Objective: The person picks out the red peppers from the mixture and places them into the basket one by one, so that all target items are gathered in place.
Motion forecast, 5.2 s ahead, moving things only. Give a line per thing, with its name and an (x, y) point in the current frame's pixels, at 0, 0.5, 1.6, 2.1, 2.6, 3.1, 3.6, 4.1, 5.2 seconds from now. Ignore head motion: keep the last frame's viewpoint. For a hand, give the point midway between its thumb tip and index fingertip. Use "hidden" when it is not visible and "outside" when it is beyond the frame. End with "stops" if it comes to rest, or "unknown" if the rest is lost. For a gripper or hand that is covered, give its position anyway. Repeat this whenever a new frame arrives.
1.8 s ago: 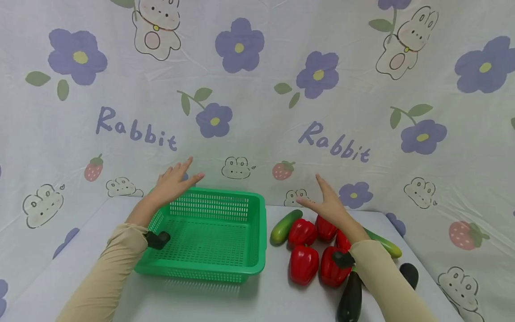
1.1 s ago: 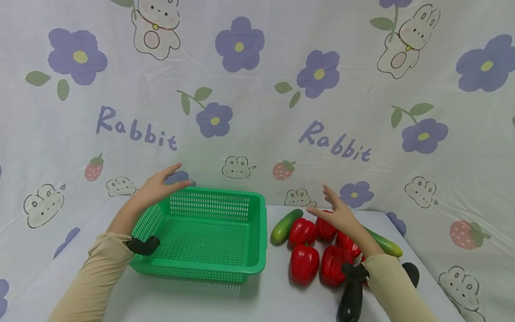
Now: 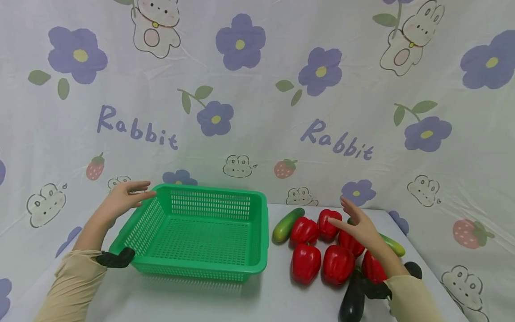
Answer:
red bell pepper: (374, 267) (374, 267) (374, 267) (374, 267) (374, 267) (374, 267) (374, 267) (380, 266) (381, 256)
left hand: (167, 185) (155, 188) (144, 204) (144, 210) (146, 213) (145, 215) stops
right hand: (335, 204) (344, 211) (353, 218) (367, 226) (378, 238) (380, 246) (377, 251) (376, 253) (377, 244)

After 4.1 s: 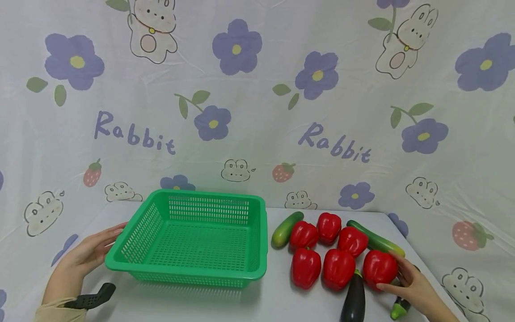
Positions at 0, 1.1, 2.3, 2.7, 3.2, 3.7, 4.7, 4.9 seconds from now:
red bell pepper: (380, 269) (381, 259) (373, 235) (363, 229) (349, 223) (333, 218) (305, 211) (299, 210)
right hand: (376, 256) (377, 247) (371, 224) (363, 220) (351, 214) (337, 210) unknown

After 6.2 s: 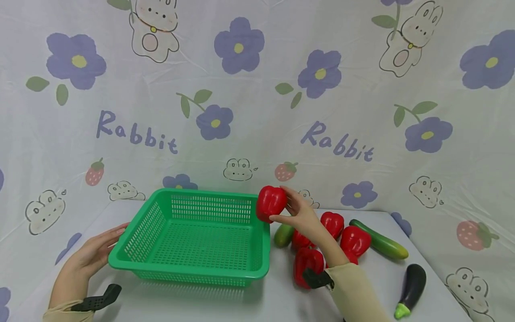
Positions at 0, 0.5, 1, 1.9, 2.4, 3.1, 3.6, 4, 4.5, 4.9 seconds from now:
red bell pepper: (271, 204) (260, 208) (251, 214) (242, 224) (239, 228) (238, 239) (238, 246) (239, 250) stops
right hand: (279, 198) (268, 200) (260, 205) (249, 213) (245, 216) (243, 225) (243, 231) (242, 235) stops

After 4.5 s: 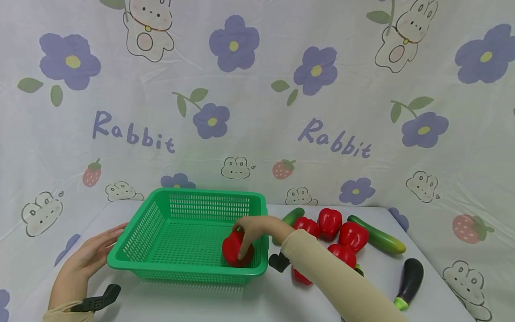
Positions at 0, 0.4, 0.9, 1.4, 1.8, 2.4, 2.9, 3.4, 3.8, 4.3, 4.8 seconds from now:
right hand: (241, 235) (240, 234) (239, 234) (239, 232) (239, 227) (246, 218) (261, 211) (278, 206) (293, 203) (313, 205) (329, 211)

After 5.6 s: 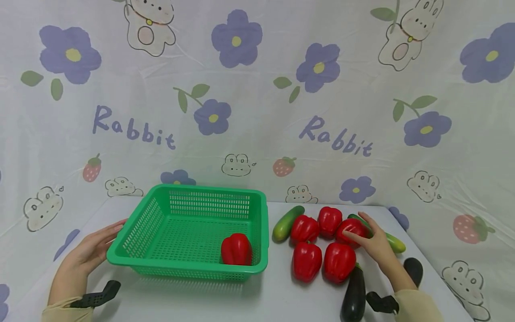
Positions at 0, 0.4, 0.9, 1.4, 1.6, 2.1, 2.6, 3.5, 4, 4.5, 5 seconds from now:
red bell pepper: (352, 233) (353, 233) (353, 233) (353, 234) (353, 232) (355, 224) (352, 209) (320, 189) (300, 184) (280, 184) (266, 187)
right hand: (348, 215) (350, 221) (352, 225) (353, 225) (353, 225) (357, 217) (352, 203) (323, 185) (304, 181) (285, 180) (271, 182)

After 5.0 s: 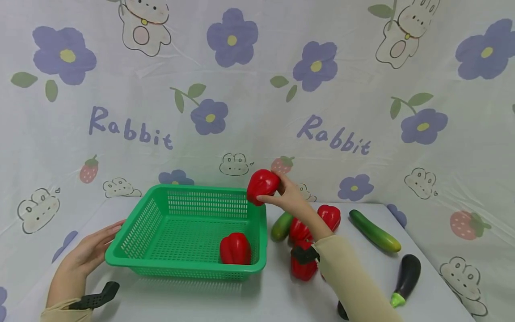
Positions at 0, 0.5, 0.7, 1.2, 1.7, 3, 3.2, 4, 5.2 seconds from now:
red bell pepper: (263, 187) (246, 190) (240, 191) (228, 201) (220, 207) (208, 234) (206, 237) (206, 238) (207, 245)
right hand: (269, 181) (253, 183) (248, 185) (237, 192) (229, 199) (218, 224) (217, 224) (217, 228) (219, 235)

